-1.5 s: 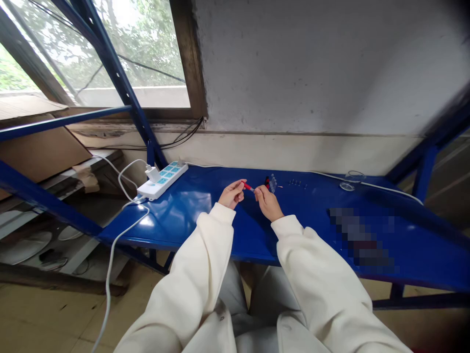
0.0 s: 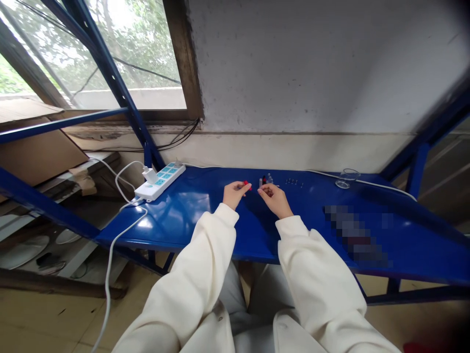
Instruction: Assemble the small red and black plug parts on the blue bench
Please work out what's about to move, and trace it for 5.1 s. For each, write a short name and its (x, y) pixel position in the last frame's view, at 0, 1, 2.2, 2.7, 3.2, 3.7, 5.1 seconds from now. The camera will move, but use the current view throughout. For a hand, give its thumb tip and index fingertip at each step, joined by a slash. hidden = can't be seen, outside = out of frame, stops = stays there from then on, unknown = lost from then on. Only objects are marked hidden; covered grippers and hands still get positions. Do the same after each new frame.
small red plug: (246, 184) (263, 196) (260, 187) (259, 187) (263, 188) (262, 187) (221, 184)
left hand: (251, 184)/(248, 185) (268, 197)/(262, 192) (258, 187)/(259, 186) (258, 187)/(259, 187) (265, 191)/(267, 184) (263, 190)/(262, 188) (223, 187)/(220, 189)
right hand: (260, 190)/(260, 191) (271, 198)/(273, 198) (265, 197)/(267, 198) (264, 197)/(265, 198) (264, 194)/(267, 196) (262, 194)/(264, 195) (260, 194)/(257, 191)

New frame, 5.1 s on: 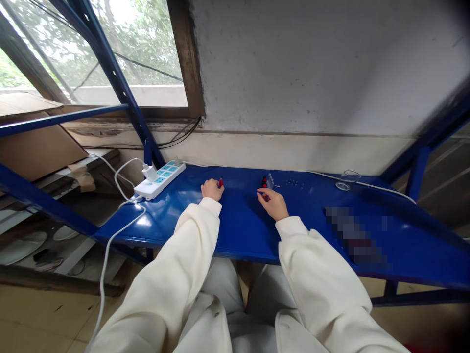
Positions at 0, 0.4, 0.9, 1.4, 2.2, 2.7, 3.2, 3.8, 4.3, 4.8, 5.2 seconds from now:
left hand: (223, 186)/(220, 188) (222, 187)/(219, 189) (223, 189)/(214, 182) (262, 190)/(266, 180) (262, 192)/(263, 190) (260, 190)/(260, 190) (256, 189)/(257, 190) (255, 188)/(255, 188) (261, 190)/(264, 180) (261, 191)/(265, 182) (260, 190)/(262, 189)
right hand: (260, 194)/(257, 191) (261, 194)/(257, 191) (265, 191)/(265, 195) (274, 195)/(274, 194) (269, 192)/(273, 192) (270, 191)/(272, 191) (266, 196)/(267, 197) (266, 196)/(267, 197) (264, 194)/(266, 197) (262, 193)/(264, 195) (260, 196)/(262, 198)

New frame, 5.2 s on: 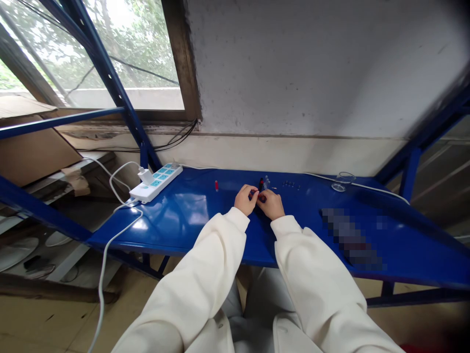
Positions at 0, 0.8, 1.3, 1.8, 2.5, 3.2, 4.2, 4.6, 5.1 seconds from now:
small red plug: (256, 194) (251, 191) (222, 183) stops
small black plug: hidden hidden hidden hidden hidden hidden (262, 183) (257, 187) (245, 191)
left hand: (256, 192)/(258, 191) (251, 187)/(252, 188) (224, 179)/(223, 179) (222, 181)/(221, 182) (222, 181)/(222, 182) (223, 180)/(222, 180) (258, 190)/(263, 185) (256, 190)/(256, 189) (246, 191)/(244, 190)
right hand: (257, 198)/(259, 200) (253, 198)/(254, 198) (253, 197)/(253, 198) (253, 197)/(253, 199) (253, 197)/(254, 199) (255, 196)/(255, 199) (264, 198)/(263, 192) stops

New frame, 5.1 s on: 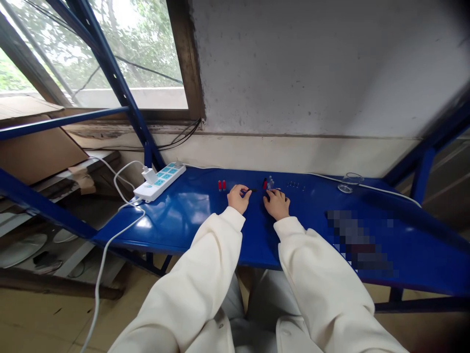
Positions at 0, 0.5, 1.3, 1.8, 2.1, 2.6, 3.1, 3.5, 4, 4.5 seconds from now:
small black plug: (249, 191) (247, 190) (249, 188) (249, 187) (249, 187) (259, 187) (257, 189) (258, 194) (253, 187) (232, 180)
left hand: (250, 192)/(248, 190) (247, 189)/(245, 189) (246, 188)/(244, 188) (245, 188)/(244, 188) (245, 188)/(245, 187) (257, 195)/(257, 183) (255, 190)/(254, 188) (258, 195)/(257, 193) (255, 188)/(255, 188) (231, 177)/(231, 177)
right hand: (266, 197)/(266, 190) (263, 197)/(260, 195) (269, 189)/(268, 191) (269, 188)/(269, 190) (268, 188)/(268, 190) (271, 187)/(271, 188) (267, 190)/(264, 189) stops

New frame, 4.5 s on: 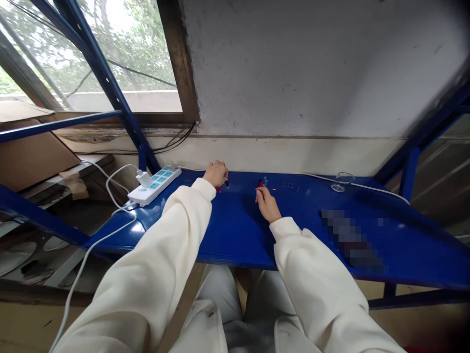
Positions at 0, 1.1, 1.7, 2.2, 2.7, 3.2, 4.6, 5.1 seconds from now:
small red plug: (261, 184) (261, 184) (261, 184) (255, 187) (250, 190) (245, 195) (244, 189) (250, 189)
left hand: (226, 179)/(226, 179) (223, 183)/(224, 182) (254, 194)/(258, 180) (260, 192)/(263, 182) (250, 191)/(249, 192) (245, 194)/(244, 194) (240, 189)/(240, 186) (248, 194)/(247, 187)
right hand: (259, 192)/(255, 191) (259, 193)/(255, 191) (268, 197)/(265, 194) (265, 197)/(264, 193) (262, 195)/(261, 189) (261, 193)/(260, 188) (260, 188)/(261, 191) (259, 189)/(259, 191)

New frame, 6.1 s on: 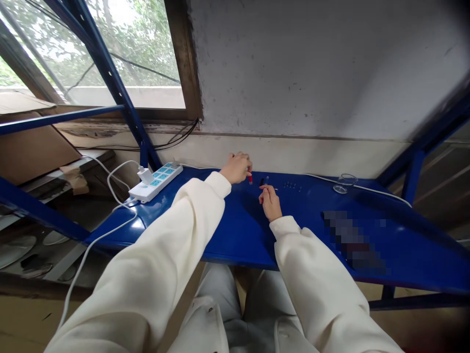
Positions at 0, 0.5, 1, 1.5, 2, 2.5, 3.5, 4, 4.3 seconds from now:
small red plug: (250, 178) (233, 183) stops
small black plug: (262, 181) (262, 181) (262, 181) (262, 181) (262, 181) (261, 184) (247, 190) stops
left hand: (250, 176)/(250, 176) (234, 180)/(233, 182) (230, 182)/(231, 182) (231, 182)/(232, 181) (259, 188)/(264, 174) (261, 188)/(263, 178) (246, 190)/(243, 190) stops
right hand: (265, 190)/(259, 189) (263, 190)/(258, 190) (263, 190)/(258, 191) (271, 188)/(265, 189) (283, 187)/(277, 188) (278, 188)/(275, 187) (262, 190)/(262, 185) (265, 186)/(264, 182) (278, 179)/(277, 179)

